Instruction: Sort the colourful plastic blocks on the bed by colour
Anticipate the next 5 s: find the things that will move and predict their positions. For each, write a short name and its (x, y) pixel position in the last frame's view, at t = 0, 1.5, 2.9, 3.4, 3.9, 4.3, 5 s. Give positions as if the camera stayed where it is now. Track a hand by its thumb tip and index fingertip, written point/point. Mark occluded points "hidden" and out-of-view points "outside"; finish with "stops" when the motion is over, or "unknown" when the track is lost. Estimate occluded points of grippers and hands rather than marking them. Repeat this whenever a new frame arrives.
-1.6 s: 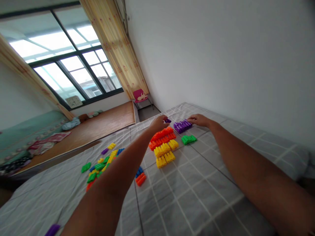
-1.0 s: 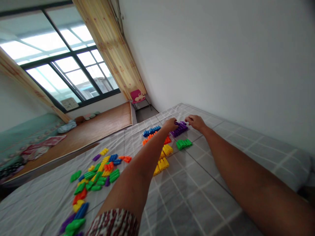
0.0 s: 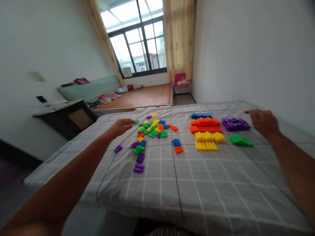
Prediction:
purple block: (118, 149) (134, 142) (134, 144) (133, 143) (151, 126) (211, 115) (237, 117)
purple block: (139, 168) (139, 168) (160, 144) (182, 123) (258, 121) (253, 124) hidden
left hand: (134, 126)/(136, 125) (134, 147)/(137, 142) (132, 147)/(135, 143) (130, 148)/(136, 142) (152, 130)/(153, 124) (209, 119)/(212, 114) (236, 120)/(238, 115)
right hand: (250, 110)/(242, 113) (164, 131)/(166, 134) (164, 148)/(157, 140) (184, 127)/(178, 121) (259, 126)/(250, 121) (252, 128)/(246, 120) (255, 124)/(250, 120)

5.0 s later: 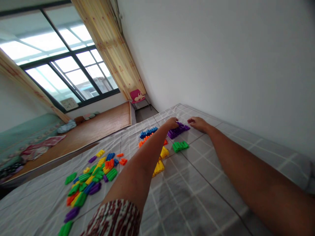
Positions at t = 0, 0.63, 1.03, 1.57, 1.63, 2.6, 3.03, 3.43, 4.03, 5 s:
purple block: (95, 188) (95, 188) (95, 188) (95, 188) (95, 188) (96, 204) (93, 214) (133, 148) (186, 125) hidden
purple block: (93, 159) (93, 159) (93, 159) (93, 159) (93, 159) (93, 159) (90, 160) (88, 162) (144, 130) hidden
left hand: (178, 127)/(178, 121) (142, 141)/(145, 136) (45, 197)/(56, 184) (40, 235)/(53, 220) (54, 221)/(66, 207) (87, 171)/(94, 162) unknown
right hand: (191, 125)/(187, 122) (188, 127)/(186, 123) (184, 131)/(184, 127) (172, 126)/(171, 124) (157, 138)/(157, 136) (92, 216)/(86, 211) (93, 222)/(81, 223) (131, 156)/(128, 149) (188, 129)/(182, 125) (189, 124)/(187, 121)

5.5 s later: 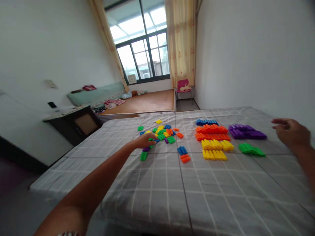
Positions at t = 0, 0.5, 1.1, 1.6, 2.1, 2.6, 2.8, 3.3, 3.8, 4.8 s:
purple block: (146, 149) (146, 149) (146, 149) (146, 149) (146, 149) (143, 148) (141, 152) (142, 151) (140, 149) (208, 129)
purple block: (166, 141) (166, 141) (166, 141) (166, 141) (166, 141) (166, 141) (166, 141) (166, 141) (192, 137) (254, 127)
blue block: (183, 151) (178, 148) (168, 150) stops
left hand: (156, 143)/(158, 140) (150, 150)/(154, 145) (145, 145)/(147, 142) (141, 138)/(141, 142) (136, 146)/(141, 145) (138, 149)/(145, 149) (138, 149)/(144, 148) (140, 155)/(144, 150) (140, 154)/(143, 150) (211, 133)/(213, 127)

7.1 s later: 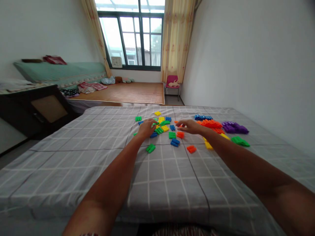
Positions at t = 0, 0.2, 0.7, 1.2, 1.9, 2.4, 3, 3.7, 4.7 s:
orange block: (181, 135) (181, 135) (180, 136) (220, 124) (207, 125) hidden hidden hidden hidden
orange block: hidden hidden (182, 127) (182, 127) (182, 127) (182, 127) (182, 127) (209, 124) hidden
left hand: (156, 127)/(158, 124) (154, 130)/(155, 127) (162, 133)/(164, 130) (161, 133)/(163, 129) (160, 133)/(163, 130) (160, 134)/(163, 130) (160, 131)/(162, 129) (154, 126)/(157, 126) (138, 132)/(139, 128)
right hand: (180, 131)/(176, 128) (183, 137)/(176, 131) (183, 139)/(178, 132) (220, 126)/(218, 123) (209, 129)/(206, 126) (204, 121)/(202, 118) (196, 119)/(192, 118) (207, 126)/(205, 124) (164, 128)/(161, 128)

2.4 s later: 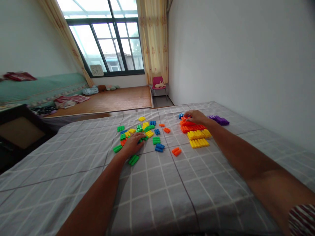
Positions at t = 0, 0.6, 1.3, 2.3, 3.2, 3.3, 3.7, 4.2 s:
orange block: (167, 130) (167, 130) (192, 123) hidden hidden hidden hidden hidden
green block: (139, 128) (139, 128) (139, 128) (139, 128) (136, 136) (139, 136) (171, 134) (231, 132)
left hand: (144, 142)/(147, 137) (143, 139)/(146, 136) (136, 135)/(140, 134) (120, 144)/(122, 139) (135, 138)/(136, 133) (137, 138)/(138, 134) (163, 138)/(162, 130) (172, 141)/(170, 138)
right hand: (187, 120)/(185, 117) (179, 120)/(175, 119) (190, 125)/(189, 123) (148, 135)/(145, 135) (138, 134)/(136, 133) (142, 139)/(137, 132) (177, 137)/(172, 130) (236, 135)/(230, 130)

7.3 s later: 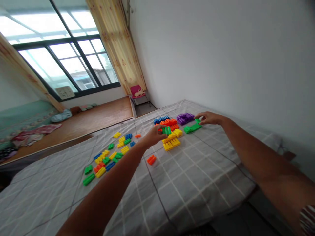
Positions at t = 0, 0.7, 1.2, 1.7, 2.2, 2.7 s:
left hand: (169, 136)/(168, 129) (198, 124)/(193, 120) (202, 126)/(195, 120) (136, 147)/(138, 143) (99, 164)/(104, 158) (113, 173)/(119, 165)
right hand: (198, 124)/(194, 120) (201, 116)/(199, 113) (202, 115)/(200, 113) (204, 115)/(200, 110) (137, 137)/(130, 137) (132, 142)/(137, 139)

